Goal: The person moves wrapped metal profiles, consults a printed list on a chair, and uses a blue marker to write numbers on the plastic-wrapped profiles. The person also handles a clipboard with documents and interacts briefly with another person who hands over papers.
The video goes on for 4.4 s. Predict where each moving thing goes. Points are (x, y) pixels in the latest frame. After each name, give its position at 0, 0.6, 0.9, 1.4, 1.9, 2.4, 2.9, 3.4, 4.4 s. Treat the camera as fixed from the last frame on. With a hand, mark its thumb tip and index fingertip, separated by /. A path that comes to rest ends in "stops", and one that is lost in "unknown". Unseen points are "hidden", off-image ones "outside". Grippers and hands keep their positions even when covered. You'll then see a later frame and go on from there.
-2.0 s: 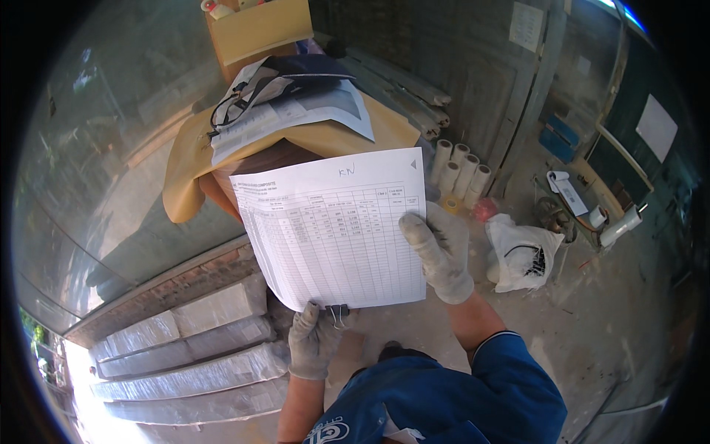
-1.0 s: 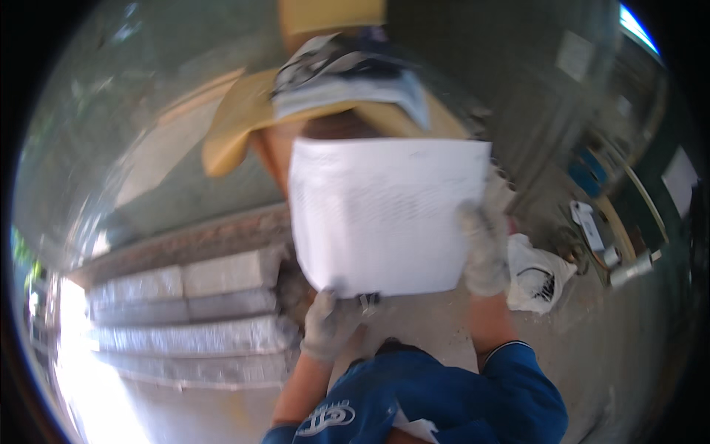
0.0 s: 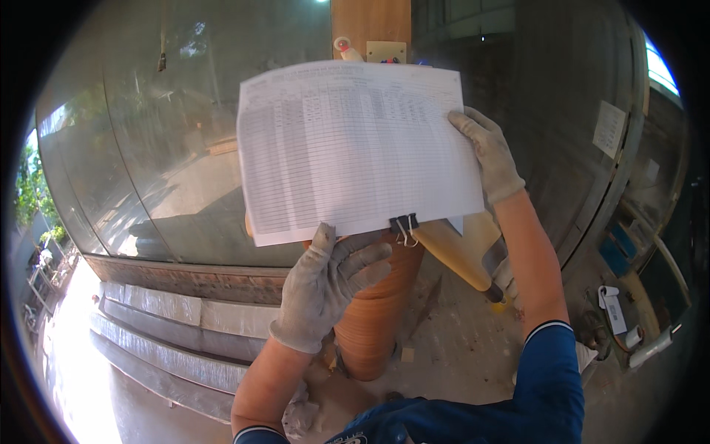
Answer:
printed list sheet: (355, 153) (377, 175) (377, 175) (377, 175) (377, 175) (377, 175) (358, 190) (358, 199) (380, 225)
black binder clip: (404, 224) (419, 197) (419, 197) (419, 197) (419, 197) (419, 197) (428, 225) (428, 226) (470, 224)
blue marker: (424, 64) (424, 64) (436, 66) (469, 71) (535, 127) (564, 126) (482, 143) (468, 153) (505, 150)
blue marker cap: hidden hidden hidden (425, 88) (510, 141) (487, 228) (442, 194) (442, 197) (447, 163)
left hand: (321, 231)/(360, 225) (411, 247)/(400, 220) (415, 250)/(403, 226) (448, 119)/(419, 91) (519, 153)/(498, 161) (492, 231)/(483, 225) (443, 207)/(441, 188) (442, 208)/(441, 188) (452, 176)/(450, 156)
right hand: (456, 118)/(444, 116) (443, 63)/(446, 61) (411, 55)/(413, 58) (512, 49)/(488, 46) (537, 120)/(523, 109) (576, 134)/(564, 124) (474, 146)/(467, 143) (456, 158)/(455, 154) (490, 157)/(491, 143)

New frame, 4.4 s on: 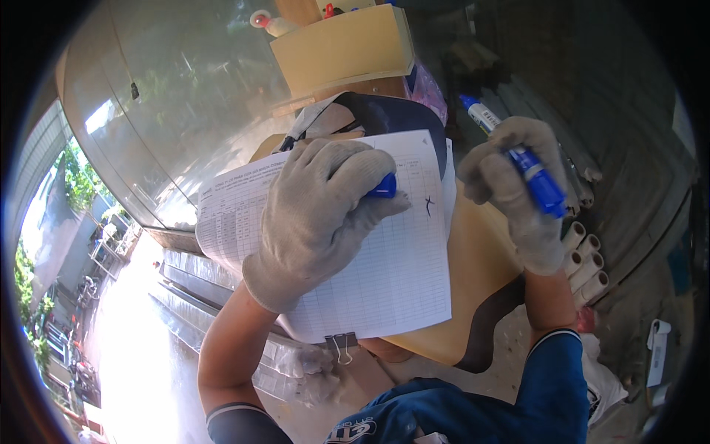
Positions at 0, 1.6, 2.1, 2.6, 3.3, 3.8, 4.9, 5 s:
blue marker: (514, 155) hidden hidden (410, 402) (285, 358) (253, 346) (251, 341) (250, 340)
blue marker cap: (383, 186) (308, 388) (321, 418) hidden hidden hidden (354, 443) (353, 443)
left hand: (397, 207)/(386, 174) (311, 385)/(316, 385) (322, 416)/(326, 419) (352, 443)/outside stops

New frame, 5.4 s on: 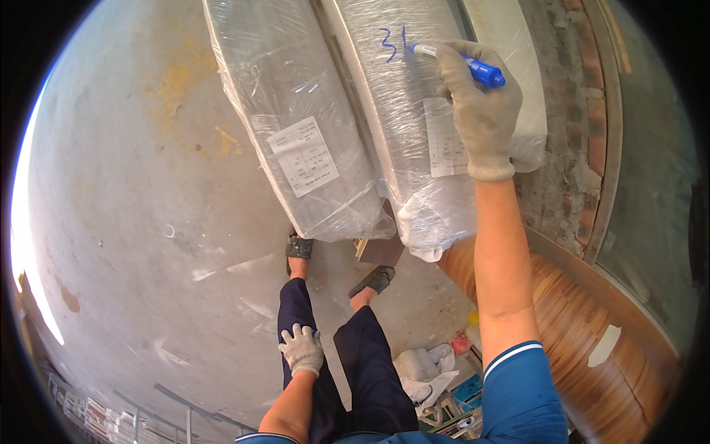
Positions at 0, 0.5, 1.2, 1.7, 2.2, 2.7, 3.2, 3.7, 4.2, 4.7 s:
blue marker: (457, 63) (506, 131) (531, 418) outside outside outside outside outside outside outside
blue marker cap: (316, 333) (318, 333) (431, 387) outside outside outside outside outside outside outside
left hand: (317, 334)/(308, 334) (319, 332)/(310, 333) (439, 397)/(442, 382) outside outside outside outside outside outside outside
right hand: (439, 53)/(441, 53) (499, 124)/(502, 114) (539, 416)/(531, 407) outside outside outside outside outside outside outside

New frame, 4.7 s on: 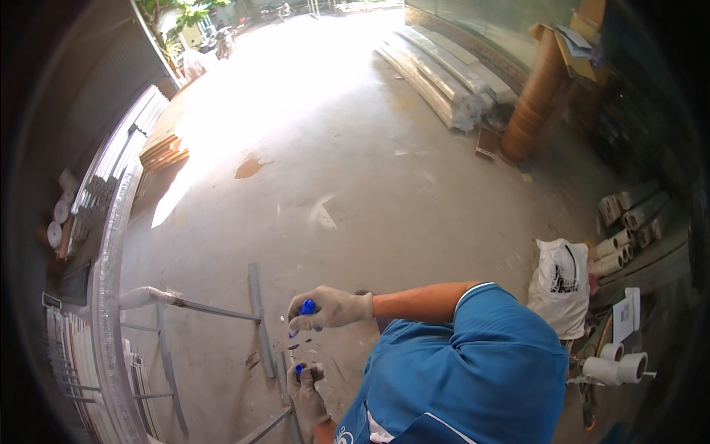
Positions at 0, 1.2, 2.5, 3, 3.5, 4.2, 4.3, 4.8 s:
blue marker: (304, 314) (318, 189) (113, 188) (114, 187) (118, 185) (119, 182) (119, 180) (111, 198)
blue marker cap: (300, 369) (324, 279) (140, 296) (143, 315) (143, 319) stops
left hand: (306, 369)/(305, 365) (326, 278)/(328, 277) (141, 292)/(138, 298) (144, 312)/(142, 319) (143, 314)/(144, 322) stops
right hand: (294, 325)/(294, 321) (314, 184)/(314, 187) (110, 188)/(112, 188) (112, 190)/(114, 190) (114, 186)/(117, 187) (115, 182)/(118, 183) (115, 181)/(118, 182) (108, 199)/(111, 201)

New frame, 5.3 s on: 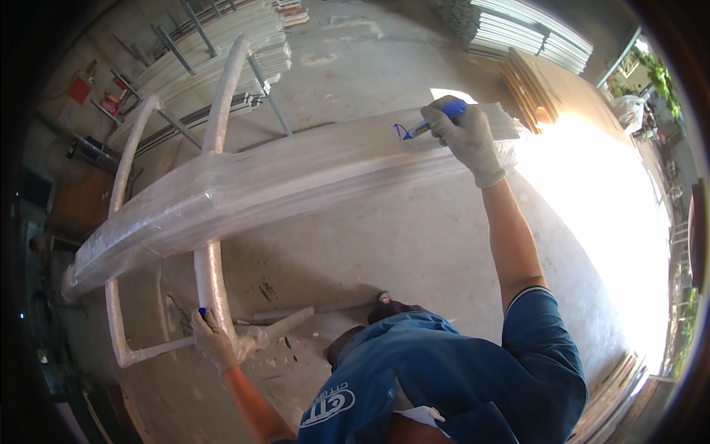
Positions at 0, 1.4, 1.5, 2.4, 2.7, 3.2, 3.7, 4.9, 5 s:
blue marker: (437, 119) (425, 292) (415, 320) outside outside outside outside hidden hidden
blue marker cap: (202, 312) (348, 299) (346, 315) outside outside outside outside hidden hidden
left hand: (207, 312)/(199, 311) (351, 308)/(353, 293) (350, 325)/(353, 308) outside outside outside outside unknown
right hand: (425, 108)/(427, 112) (428, 285)/(422, 281) (412, 318)/(408, 312) outside outside outside outside unknown

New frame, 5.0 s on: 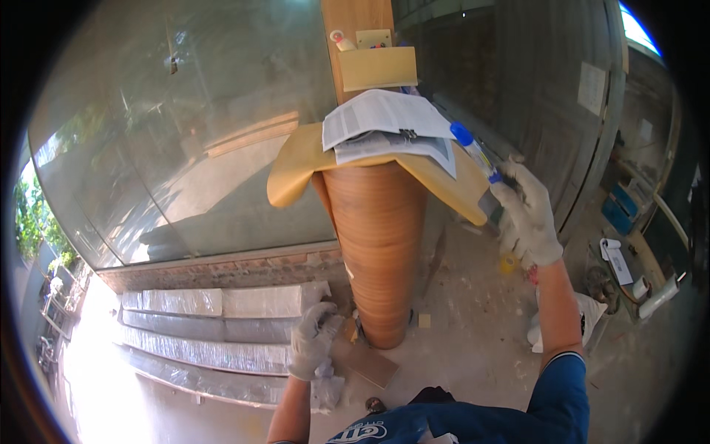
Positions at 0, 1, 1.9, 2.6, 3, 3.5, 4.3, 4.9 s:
printed list sheet: (386, 115) (387, 121) (389, 107) (391, 103) (387, 78) (422, 134) (492, 94) (505, 84)
black binder clip: (407, 134) (406, 134) (406, 122) (422, 93) (401, 129) (401, 135) (400, 144) (400, 144)
blue marker: (474, 151) (390, 42) (406, 42) stops
navy and white baseball cap: hidden hidden hidden (415, 107) (415, 107) (415, 107) (388, 109) (399, 107)
left hand: (339, 321)/(331, 311) (359, 155)/(353, 127) (378, 124)/(384, 108) (389, 106)/(390, 100) (362, 81)/(358, 72) (416, 151)/(426, 139) (362, 142)/(353, 112) (382, 125)/(378, 114)
right hand: (495, 185)/(495, 174) (391, 46)/(398, 42) (411, 123)/(414, 115) (416, 106)/(421, 84) (404, 145)/(399, 118) (488, 99)/(465, 110) (529, 121)/(530, 109) (522, 104)/(518, 87)

